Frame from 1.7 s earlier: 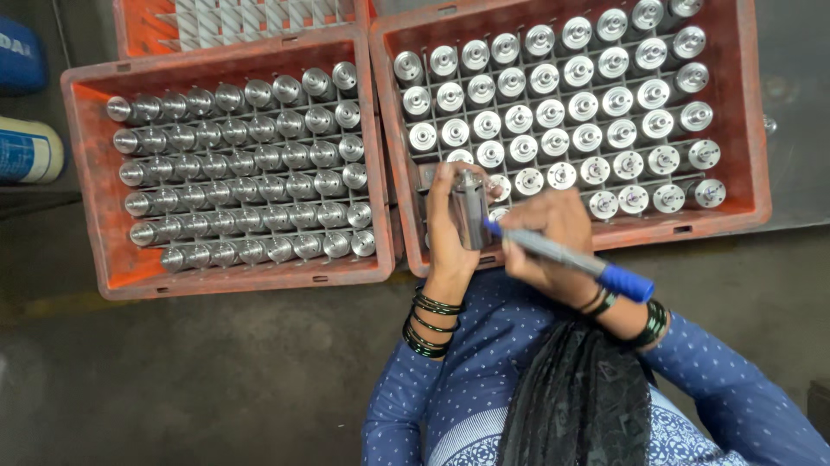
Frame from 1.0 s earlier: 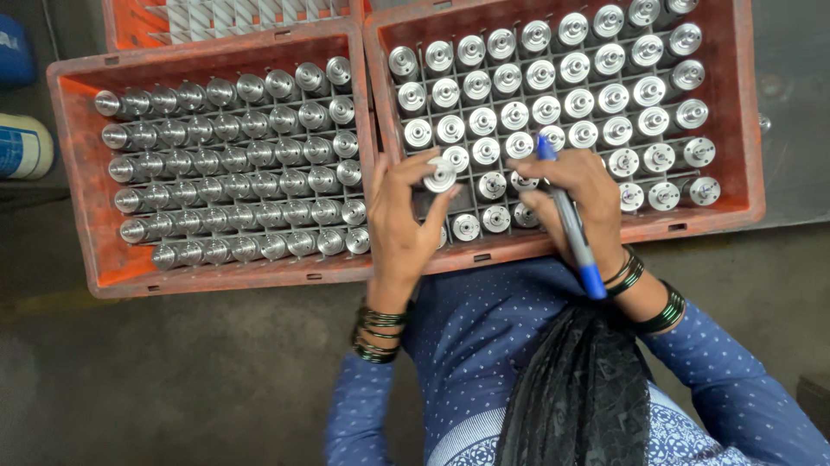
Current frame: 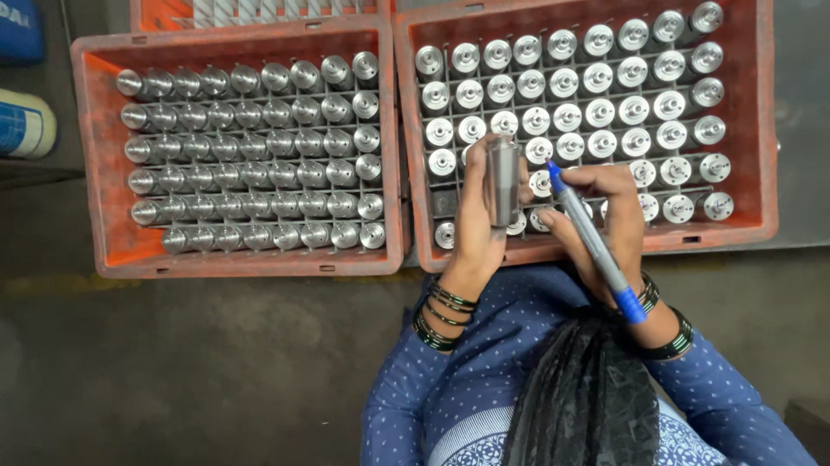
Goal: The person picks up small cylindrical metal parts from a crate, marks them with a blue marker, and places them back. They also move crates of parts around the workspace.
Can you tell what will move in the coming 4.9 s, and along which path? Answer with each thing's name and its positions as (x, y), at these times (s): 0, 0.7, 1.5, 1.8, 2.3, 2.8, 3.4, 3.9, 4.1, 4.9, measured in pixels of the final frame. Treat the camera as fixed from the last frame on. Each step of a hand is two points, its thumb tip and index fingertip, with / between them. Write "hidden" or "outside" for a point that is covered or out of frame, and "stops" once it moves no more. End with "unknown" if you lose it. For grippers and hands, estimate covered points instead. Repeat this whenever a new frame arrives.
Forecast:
blue marker: (594, 242) (539, 301) (526, 258) (518, 216) (532, 215) (570, 279) (573, 296) (541, 285) (553, 298) (593, 253)
steel cylindrical part: (503, 181) (447, 235) (431, 199) (387, 210) (417, 221) stops
steel cylindrical part: (541, 184) (541, 184) (541, 184) (541, 184) (497, 193) (475, 230) (469, 236) (456, 236) (461, 235) hidden
left hand: (470, 149)/(503, 140) (425, 200)/(456, 196) (419, 169)/(422, 160) (397, 227)/(393, 207) (411, 209)/(390, 163) (458, 189)/(477, 196) (443, 192)/(475, 200) (429, 191)/(458, 199) (448, 200)/(456, 198) (450, 198)/(478, 182)
right hand: (542, 210)/(572, 175) (471, 261)/(479, 249) (464, 222)/(470, 208) (481, 206)/(498, 187) (488, 217)/(510, 186) (518, 245)/(542, 216) (501, 258)/(512, 249) (487, 256)/(498, 245) (489, 270)/(499, 256) (524, 242)/(576, 224)

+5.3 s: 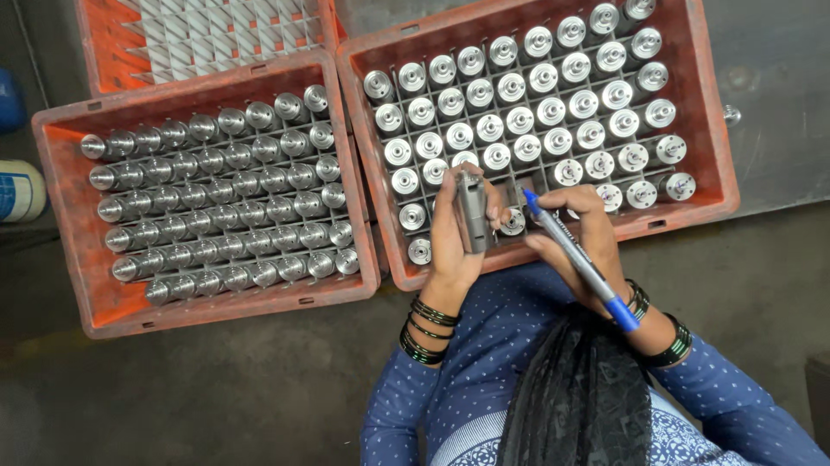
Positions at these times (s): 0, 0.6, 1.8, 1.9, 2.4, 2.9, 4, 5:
blue marker: (580, 259) (613, 212) (563, 252) (568, 265) (607, 183) (600, 184) (563, 263) (642, 206)
steel cylindrical part: (568, 172) (568, 172) (568, 172) (568, 172) (568, 172) (572, 168) (471, 209) (472, 216)
left hand: (438, 170)/(474, 177) (454, 177)/(459, 174) (435, 171)/(467, 174) (443, 171)/(464, 172) (481, 228)/(488, 199) (460, 173)/(472, 156) (449, 173)/(465, 175) (447, 171)/(473, 180)
right hand: (527, 240)/(548, 200) (535, 216)/(542, 195) (499, 228)/(505, 213) (499, 237)/(505, 223) (565, 181)/(588, 153) (558, 192)/(575, 156) (499, 233)/(507, 217) (578, 171)/(595, 152)

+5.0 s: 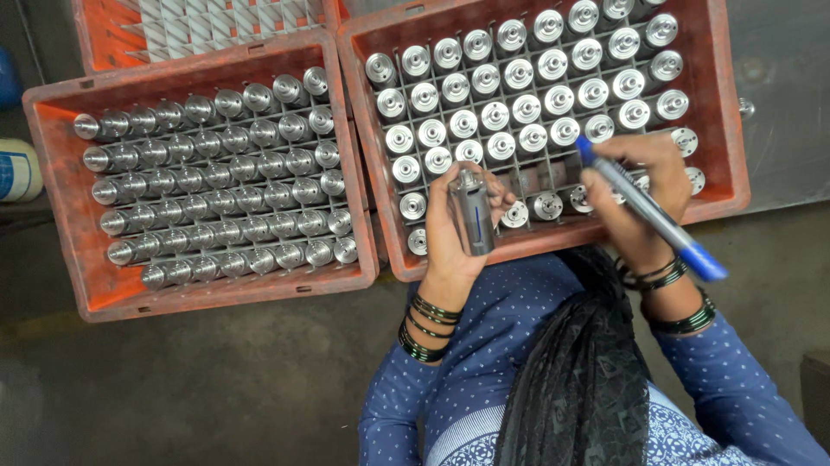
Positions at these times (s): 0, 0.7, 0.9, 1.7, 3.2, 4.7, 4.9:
blue marker: (648, 210) (628, 191) (612, 196) (665, 170) (616, 225) (693, 158) (693, 147)
steel cylindrical part: (473, 214) (306, 66) outside outside hidden hidden hidden
steel cylindrical part: hidden hidden hidden hidden (501, 188) (513, 170) (532, 180)
left hand: (449, 167)/(475, 176) (234, 17)/(287, 23) outside outside (473, 160)/(496, 155) (522, 187)/(503, 158) (531, 197)/(524, 163)
right hand: (584, 171)/(603, 152) (590, 164)/(594, 148) (579, 167)/(583, 149) (628, 188)/(629, 175) (562, 199)/(578, 170) (650, 125)/(663, 114) (645, 144)/(680, 120)

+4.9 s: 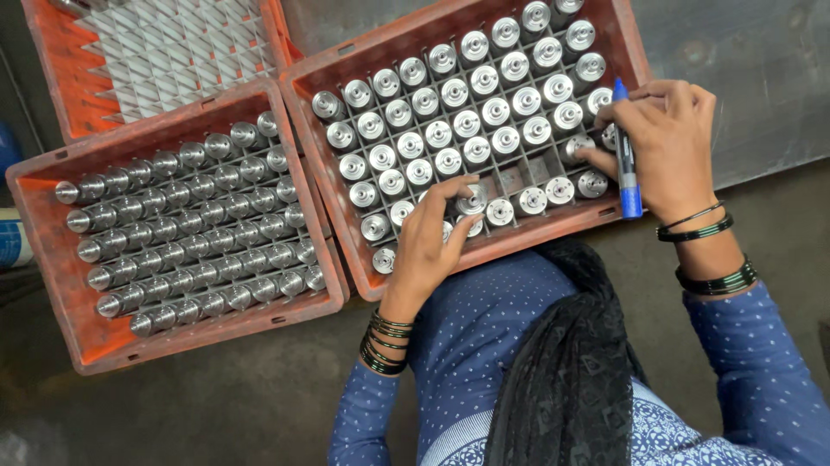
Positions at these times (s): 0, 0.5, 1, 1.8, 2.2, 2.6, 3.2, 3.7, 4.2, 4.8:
blue marker: (625, 149) (606, 163) (545, 249) (544, 246) (542, 257) (660, 161) (638, 194) (577, 244) (558, 269) (559, 269)
steel cylindrical part: (580, 148) (581, 150) (444, 209) (450, 219) (451, 218) (497, 190) hidden hidden hidden hidden
steel cylindrical part: (615, 136) (615, 136) (615, 136) (615, 136) (615, 136) (615, 136) (599, 139) (468, 204) stops
left hand: (475, 217)/(461, 186) (475, 198)/(452, 160) (410, 183)/(447, 178) (419, 179)/(452, 181) (418, 179)/(448, 181) (502, 209)/(487, 186) (481, 176)/(494, 156) (445, 175)/(465, 172) (445, 174)/(465, 171) (439, 172)/(461, 174)
right hand: (581, 150)/(609, 125) (564, 164)/(585, 136) (494, 233)/(514, 188) (488, 231)/(490, 213) (487, 239)/(490, 219) (596, 145)/(613, 126) (585, 201)/(605, 171) (511, 223)/(520, 193) (496, 235)/(502, 221) (501, 234)/(505, 219)

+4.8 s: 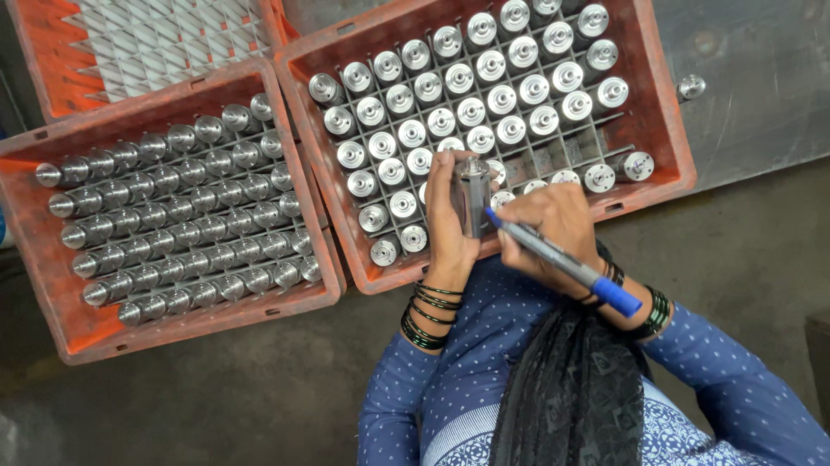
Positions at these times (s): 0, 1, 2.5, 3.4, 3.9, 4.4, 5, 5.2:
blue marker: (563, 261) (618, 174) (636, 233) (713, 139) (685, 154) (611, 172) (700, 191) (669, 187)
steel cylindrical part: (473, 198) (523, 160) stops
steel cylindrical part: (565, 181) (570, 172) (525, 175) (546, 164) (563, 135) (545, 153) hidden hidden
steel cylindrical part: (599, 177) (599, 177) (599, 177) (599, 177) (599, 177) (590, 176) (540, 176) (543, 168)
left hand: (441, 160)/(463, 161) (499, 148)/(493, 126) (503, 133)/(522, 133) (517, 131)/(547, 113) (584, 140)/(564, 106) (559, 154)/(553, 126) (505, 134)/(544, 138) (515, 135)/(532, 135)
right hand: (503, 224)/(508, 209) (567, 195)/(586, 154) (562, 208)/(573, 190) (631, 136)/(637, 122) (617, 143)/(624, 122) (583, 197)/(591, 159) (631, 188)/(635, 156) (617, 174)/(639, 130)

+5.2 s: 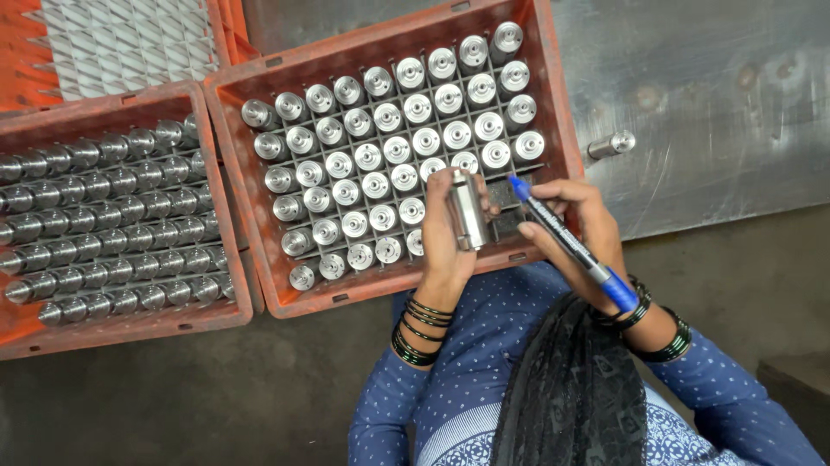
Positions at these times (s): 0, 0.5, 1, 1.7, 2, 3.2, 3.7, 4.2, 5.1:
blue marker: (571, 243) (567, 257) (552, 274) (600, 233) (570, 233) (597, 264) (596, 245) (576, 278) (584, 206)
steel cylindrical part: (467, 210) (466, 214) (463, 218) (494, 190) (509, 209) hidden (506, 185) stops
steel cylindrical part: (545, 217) (545, 217) (545, 217) (545, 217) (540, 219) (483, 232) (476, 217) (480, 217) (540, 181)
left hand: (443, 176)/(461, 177) (458, 192)/(458, 179) (438, 186)/(454, 180) (497, 196)/(474, 178) (508, 217)/(510, 188) (476, 194)/(481, 190) (449, 173)/(481, 180) (452, 171)/(480, 176) (469, 251)/(443, 211)
right hand: (527, 225)/(548, 187) (501, 230)/(513, 217) (497, 243)/(504, 230) (541, 212)/(566, 183) (544, 234)/(541, 204) (515, 238)/(525, 223) (517, 229)/(526, 214) (511, 245)/(516, 227) (551, 203)/(564, 180)

